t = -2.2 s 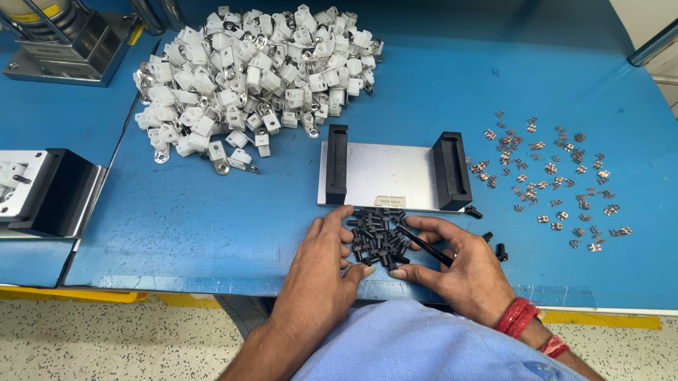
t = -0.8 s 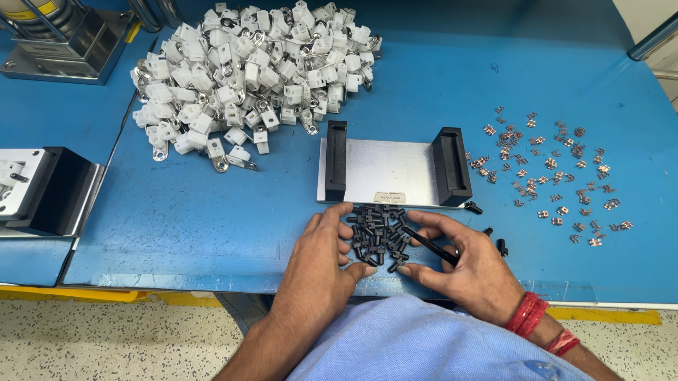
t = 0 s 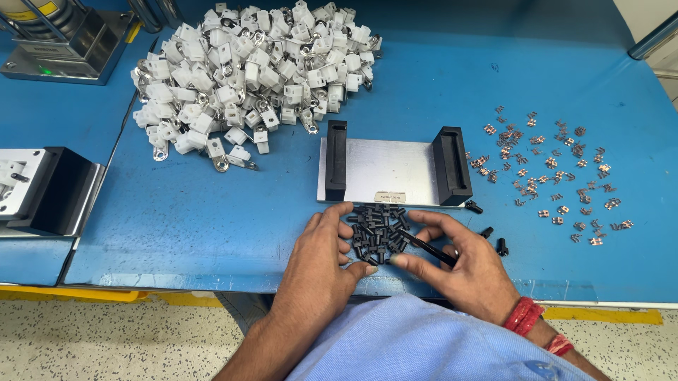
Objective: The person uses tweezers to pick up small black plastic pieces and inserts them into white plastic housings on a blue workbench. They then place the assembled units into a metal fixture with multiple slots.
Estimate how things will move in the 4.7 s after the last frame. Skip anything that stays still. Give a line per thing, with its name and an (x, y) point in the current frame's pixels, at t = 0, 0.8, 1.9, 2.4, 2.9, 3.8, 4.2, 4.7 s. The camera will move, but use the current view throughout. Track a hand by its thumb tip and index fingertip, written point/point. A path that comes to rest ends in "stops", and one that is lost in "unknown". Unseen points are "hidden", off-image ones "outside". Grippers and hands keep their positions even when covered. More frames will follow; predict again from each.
black tweezers: (429, 248) (427, 243) (430, 236) (430, 219) (464, 231) (476, 221) (471, 224) (465, 223)
left hand: (373, 274)/(350, 207) (372, 276)/(343, 210) (372, 276)/(343, 209) (388, 263)/(362, 200) (386, 259)/(361, 210) (368, 268)/(348, 222) (371, 278)/(344, 237) (369, 282)/(346, 242)
right hand: (396, 266)/(408, 218) (406, 251)/(408, 223) (409, 240)/(412, 235) (431, 243)/(420, 236) (453, 242)/(447, 227) (448, 235)/(448, 227) (446, 240)/(445, 229) (439, 236)/(438, 227)

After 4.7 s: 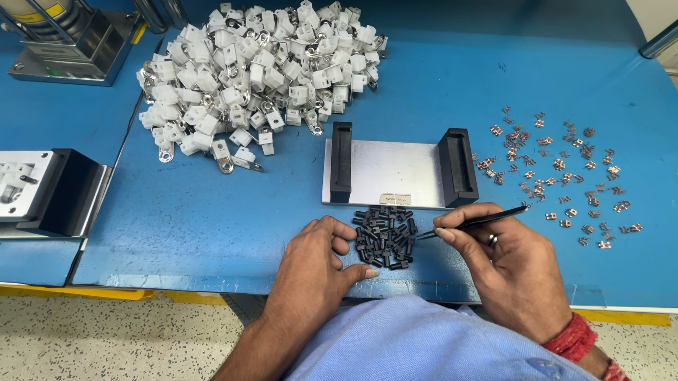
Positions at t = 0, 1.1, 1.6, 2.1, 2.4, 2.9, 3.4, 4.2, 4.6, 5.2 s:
black tweezers: (474, 222) (473, 213) (480, 210) (467, 203) (475, 210) (468, 219) (478, 231) (475, 220) (470, 218) (466, 219)
left hand: (375, 280)/(353, 240) (373, 279)/(353, 236) (371, 275)/(342, 222) (373, 276)/(352, 218) (373, 276)/(348, 218) (372, 276)/(355, 235) stops
right hand: (447, 235)/(446, 226) (445, 221)/(450, 210) (451, 218)/(458, 205) (442, 210)/(447, 199) (447, 216)/(453, 203) (441, 229)/(445, 216) (451, 240)/(456, 226) (447, 229)/(451, 212) (442, 228)/(448, 214) (440, 232)/(443, 216)

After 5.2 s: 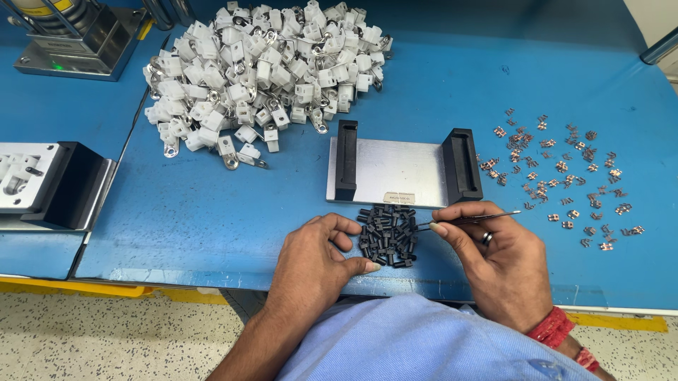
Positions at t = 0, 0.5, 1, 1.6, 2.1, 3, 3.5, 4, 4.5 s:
black tweezers: (467, 220) (468, 221) (475, 219) (471, 212) (479, 220) (448, 257) (467, 247) (461, 224) (436, 203)
small black plastic piece: hidden hidden hidden hidden hidden (403, 262) (395, 262) (396, 244) (377, 233)
left hand: (374, 274)/(356, 236) (374, 273)/(357, 237) (375, 273)/(356, 235) (376, 274)/(358, 236) (378, 271)/(356, 234) (370, 267)/(349, 231) (374, 262)/(358, 238) (381, 239)/(389, 252) (359, 231)/(372, 237)
right hand: (441, 233)/(445, 217) (442, 232)/(445, 218) (450, 227)/(453, 216) (446, 219)/(451, 208) (454, 230)/(458, 218) (427, 275)/(426, 256) (431, 262)/(429, 248) (434, 243)/(429, 231) (407, 230)/(400, 218)

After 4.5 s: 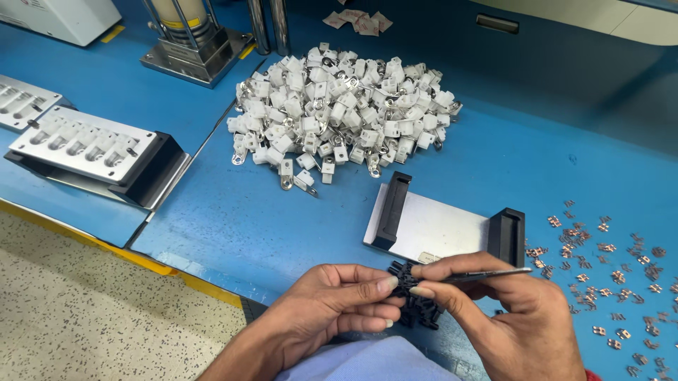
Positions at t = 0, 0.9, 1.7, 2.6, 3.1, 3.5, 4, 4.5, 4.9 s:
small black plastic piece: (399, 288) (390, 281) (385, 275) (392, 279) stops
left hand: (383, 280)/(393, 289) (380, 270)/(394, 282) (376, 262)/(391, 276) (383, 266)/(395, 281) stops

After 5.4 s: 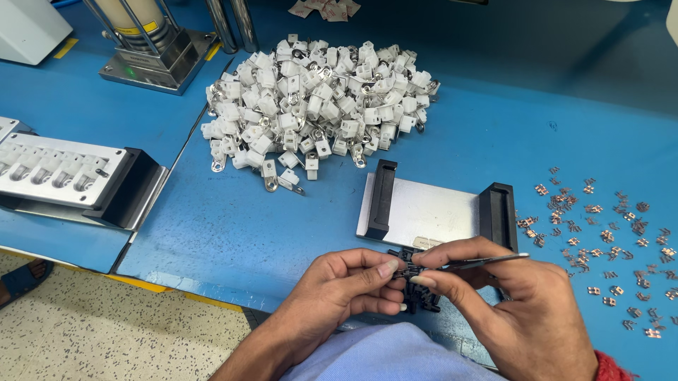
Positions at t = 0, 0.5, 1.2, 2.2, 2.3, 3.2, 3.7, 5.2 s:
black tweezers: (462, 265) (453, 260) (462, 264) (504, 285) (503, 283) (493, 277) stops
small black plastic piece: (396, 274) hidden hidden (416, 289) (412, 285) (404, 272) stops
left hand: (385, 263)/(402, 273) (390, 268)/(400, 275) (392, 278)/(413, 274) (404, 281)/(421, 294) (401, 275)/(419, 294) (391, 261)/(411, 286) stops
right hand: (431, 283)/(429, 273) (424, 280)/(419, 265) (434, 282)/(434, 279) (461, 292)/(464, 291) (466, 295)/(468, 296) (455, 288)/(454, 277) (454, 287)/(454, 279) (452, 289)/(455, 286)

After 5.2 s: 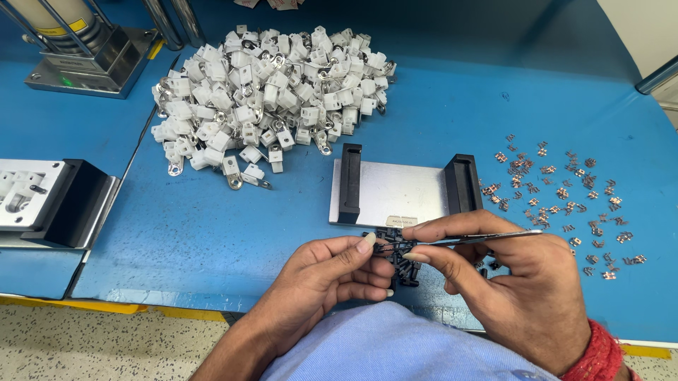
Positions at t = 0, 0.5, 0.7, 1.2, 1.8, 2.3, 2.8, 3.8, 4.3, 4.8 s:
small black plastic piece: (377, 248) (378, 251) (377, 250) (378, 251) (389, 253) (381, 250) (381, 248) (393, 246) stops
white plastic housing with metal tab: (253, 175) (253, 175) (253, 175) (253, 175) (262, 181) (350, 249) (367, 250) (384, 255) stops
left hand: (364, 239)/(389, 263) (366, 240)/(391, 264) (357, 234)/(389, 258) (261, 185)/(266, 187) (271, 195)/(256, 175) (349, 267)/(355, 234) (370, 263)/(377, 237) (399, 271)/(394, 245) (405, 271)/(402, 235) (411, 259)/(397, 246)
right hand: (425, 257)/(427, 253) (427, 253)/(425, 248) (429, 252)/(430, 251) (427, 253)/(425, 247) (431, 256)/(434, 266) (432, 254)/(432, 254) (433, 252)/(433, 250) (427, 252)/(438, 254) (427, 248)/(432, 248) (426, 252)/(435, 256)

